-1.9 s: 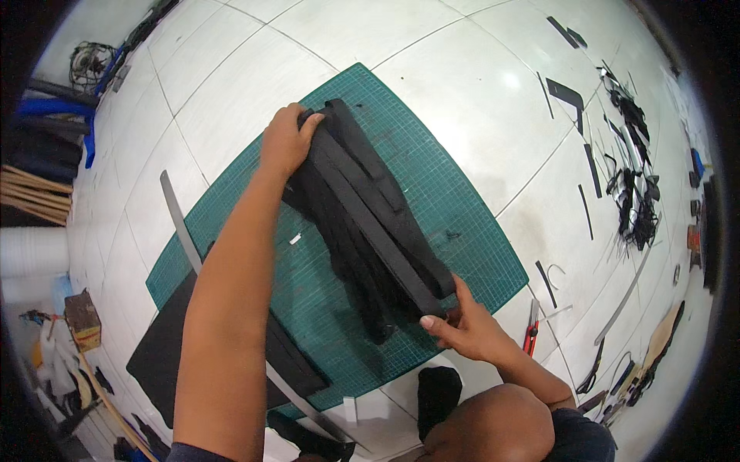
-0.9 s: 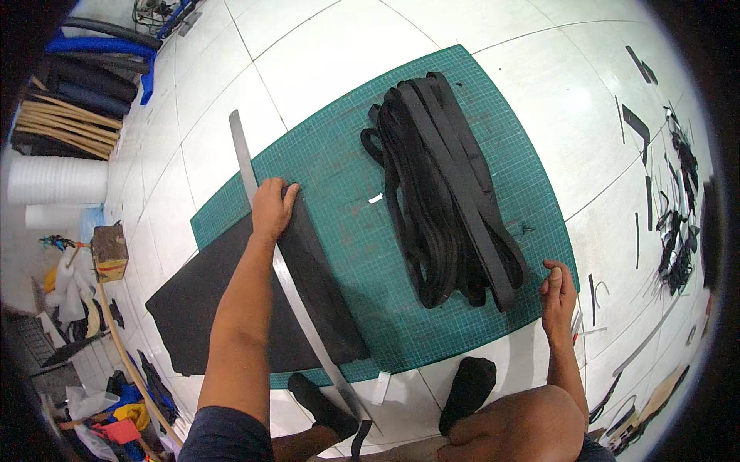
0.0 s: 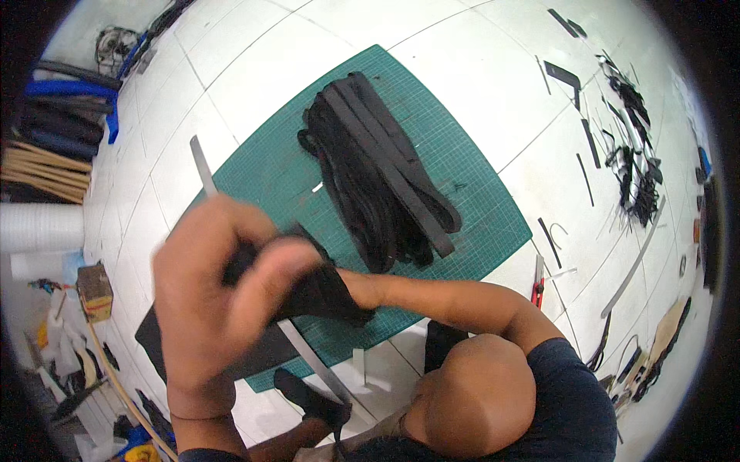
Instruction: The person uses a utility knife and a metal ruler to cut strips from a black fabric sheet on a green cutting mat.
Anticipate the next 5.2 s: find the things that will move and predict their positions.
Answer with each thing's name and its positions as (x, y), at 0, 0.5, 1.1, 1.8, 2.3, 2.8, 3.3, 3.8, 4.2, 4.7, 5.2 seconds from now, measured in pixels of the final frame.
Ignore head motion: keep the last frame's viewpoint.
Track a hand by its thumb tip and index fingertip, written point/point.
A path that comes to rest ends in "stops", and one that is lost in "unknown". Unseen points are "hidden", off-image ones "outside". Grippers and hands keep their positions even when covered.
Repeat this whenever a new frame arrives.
large bundle of black fabric strips: (376, 173) (376, 173) (376, 173) (372, 173) (375, 170) (377, 170) (390, 164) (459, 136) (496, 109) (502, 111) (504, 112)
small bunch of black fabric strips: (318, 283) (358, 183) (363, 179) hidden hidden hidden hidden hidden hidden hidden hidden
left hand: (308, 250)/(264, 245) (318, 63)/(302, 74) (293, 109)/(267, 108) (361, 176)/(342, 191) (374, 164)/(359, 185) (373, 157)/(372, 178) (389, 149)/(403, 158) (471, 112)/(472, 132) (515, 94)/(502, 108) (491, 91)/(481, 122) (532, 137)/(508, 165)
right hand: (309, 286)/(285, 278) (389, 282)/(399, 240) (470, 253)/(470, 235) (390, 169)/(418, 157) (384, 165)/(411, 161) (382, 158)/(399, 174) (401, 148)/(407, 165) (479, 112)/(474, 136) (517, 100)/(509, 109) (534, 97)/(530, 117) (552, 126)/(544, 150)

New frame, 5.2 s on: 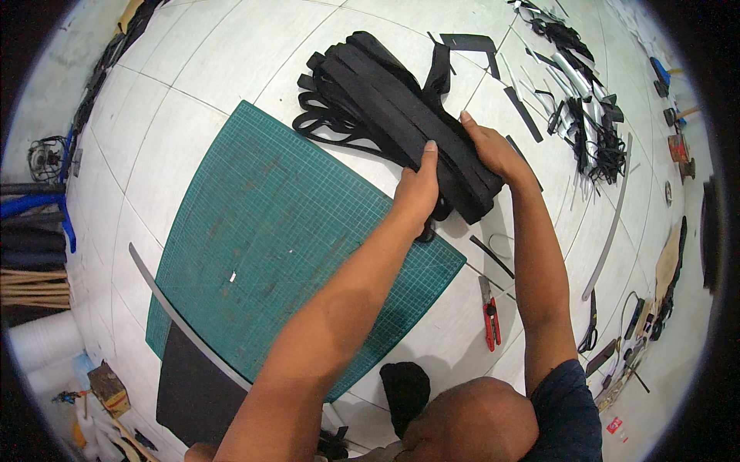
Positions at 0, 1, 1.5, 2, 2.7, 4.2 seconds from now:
large bundle of black fabric strips: (399, 118) (393, 132) stops
long metal ruler: (199, 344) (199, 344) (199, 344) (199, 344) (199, 344) (222, 371)
black fabric sheet: (194, 390) (194, 390) (194, 390) (194, 390) (194, 390) (217, 393)
left hand: (435, 144)/(422, 178) (191, 375)/(181, 361) (192, 354)/(182, 344) (198, 357)/(183, 341) (197, 334)/(180, 320) (187, 315)/(172, 297)
right hand: (462, 114)/(466, 139) (375, 305)/(377, 295) outside (282, 424)/(288, 395) (295, 418)/(297, 393) (273, 393)/(273, 377)

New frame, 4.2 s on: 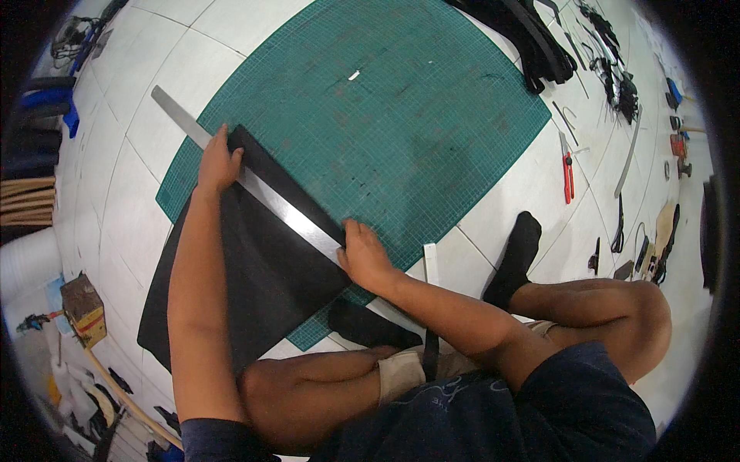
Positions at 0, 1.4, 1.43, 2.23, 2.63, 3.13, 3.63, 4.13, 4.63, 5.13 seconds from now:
long metal ruler: (283, 210) (323, 166) (332, 144) (413, 72) (415, 67) (415, 67) (415, 67) (415, 67) (414, 80) (402, 81)
black fabric sheet: (249, 266) (281, 210) (283, 198) (343, 138) (324, 148) stops
small white rectangular template: (431, 263) (431, 263) (431, 263) (431, 263) (427, 276) (441, 226) (557, 135) (541, 135) (548, 129) (548, 129)
left hand: (239, 149)/(223, 126) (247, 83)/(241, 78) (253, 71)/(247, 66) (344, 10)/outside (309, 138)/(303, 99) (334, 195)/(308, 148) (326, 188)/(299, 138) (273, 171)/(250, 131) (393, 144)/(373, 104) (438, 150)/(413, 118)
right hand: (343, 251)/(348, 227) (395, 196)/(400, 186) (403, 185)/(408, 176) (478, 119)/(484, 109) (424, 288)/(399, 270) (460, 220)/(449, 205) (568, 146)/(568, 134) (543, 148)/(546, 144) (520, 161)/(530, 146) (503, 183)/(510, 161)

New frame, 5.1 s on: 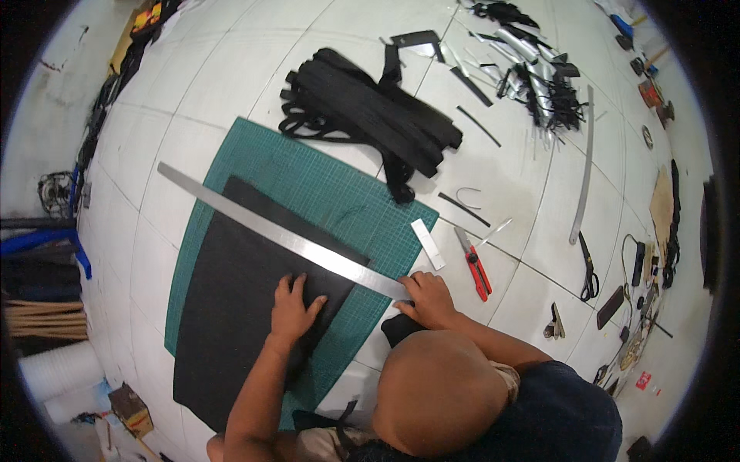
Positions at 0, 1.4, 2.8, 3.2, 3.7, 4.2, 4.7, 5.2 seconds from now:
long metal ruler: (287, 239) (275, 244) (268, 238) (265, 236) (261, 232) stops
right hand: (399, 306)/(403, 281) (358, 273)/(366, 256) (349, 274)/(357, 257) (368, 372)/(375, 363) (371, 360)/(380, 352) (377, 349)/(385, 342) (373, 343)/(379, 336) (374, 350)/(379, 342)

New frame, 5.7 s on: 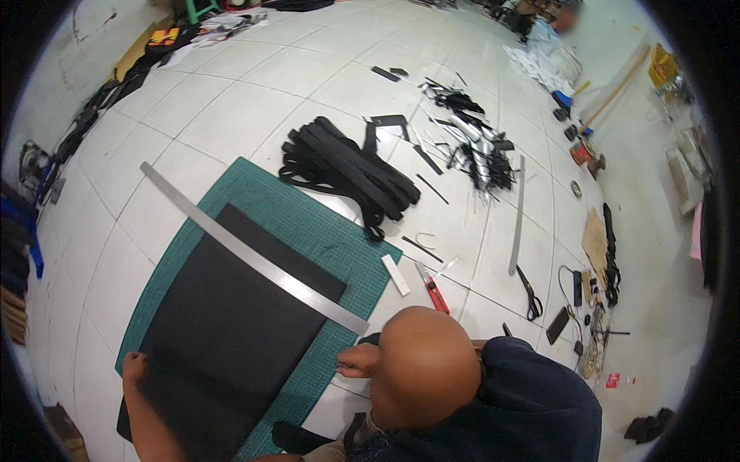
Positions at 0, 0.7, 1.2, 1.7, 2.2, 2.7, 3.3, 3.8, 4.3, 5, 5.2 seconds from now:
long metal ruler: (250, 258) (250, 258) (252, 261) (248, 253) (250, 243) (251, 241) (269, 257) (272, 263) (272, 265) (267, 254) (264, 248)
small white rectangular template: (395, 275) (395, 275) (384, 271) (256, 218) (242, 223) (243, 222) (284, 253) (336, 287) (350, 274) stops
red utility knife: (434, 291) (434, 291) (434, 291) (434, 291) (434, 291) (434, 291) (434, 291) (434, 291) (434, 291) (325, 232) (263, 215)
left hand: (144, 356)/(143, 360) (234, 303)/(219, 277) (249, 273)/(217, 242) (250, 268)/(219, 235) (255, 262)/(224, 227) (257, 261)/(226, 225) (255, 263)/(221, 222) (253, 265)/(219, 223) (251, 266)/(219, 224) (272, 275)/(231, 235) (274, 271)/(234, 232)
right hand: (345, 378)/(347, 372) (353, 310)/(358, 298) (380, 280)/(386, 264) (261, 220)/(264, 216) (240, 221)/(246, 216) (240, 219)/(246, 215) (288, 256)/(290, 248) (343, 293)/(343, 284) (384, 289)/(389, 273) (341, 257)/(344, 249) (283, 239)/(288, 233)

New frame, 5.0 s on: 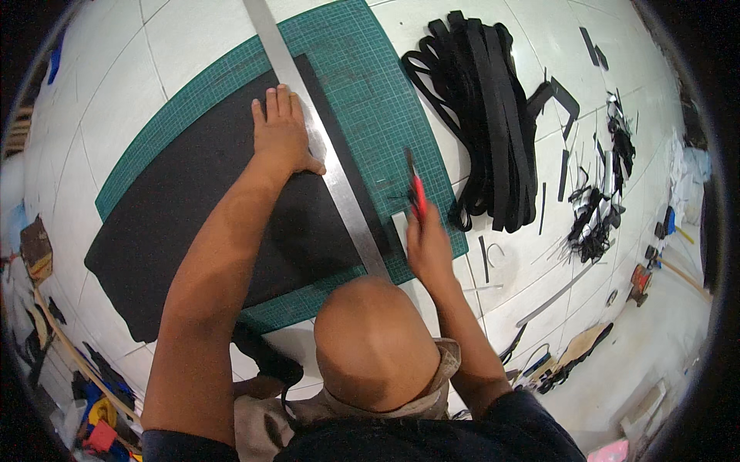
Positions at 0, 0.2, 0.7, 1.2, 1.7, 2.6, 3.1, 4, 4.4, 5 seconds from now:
long metal ruler: (324, 152) (325, 140) (324, 152) (327, 153) (322, 150) (320, 151) (317, 141) (311, 123) (310, 116) (316, 118)
red utility knife: (416, 191) (349, 112) (294, 72) (373, 230) (394, 236) (308, 94) (411, 299) (520, 207) (393, 236) (379, 270)
right hand: (410, 218)/(419, 206) (357, 148)/(368, 140) (299, 95)/(320, 88) (381, 261)/(390, 249) (396, 269)/(405, 255) (322, 127)/(335, 116) (415, 322)/(421, 311) (497, 231)/(517, 209) (376, 247)/(398, 245) (371, 277)/(387, 263)

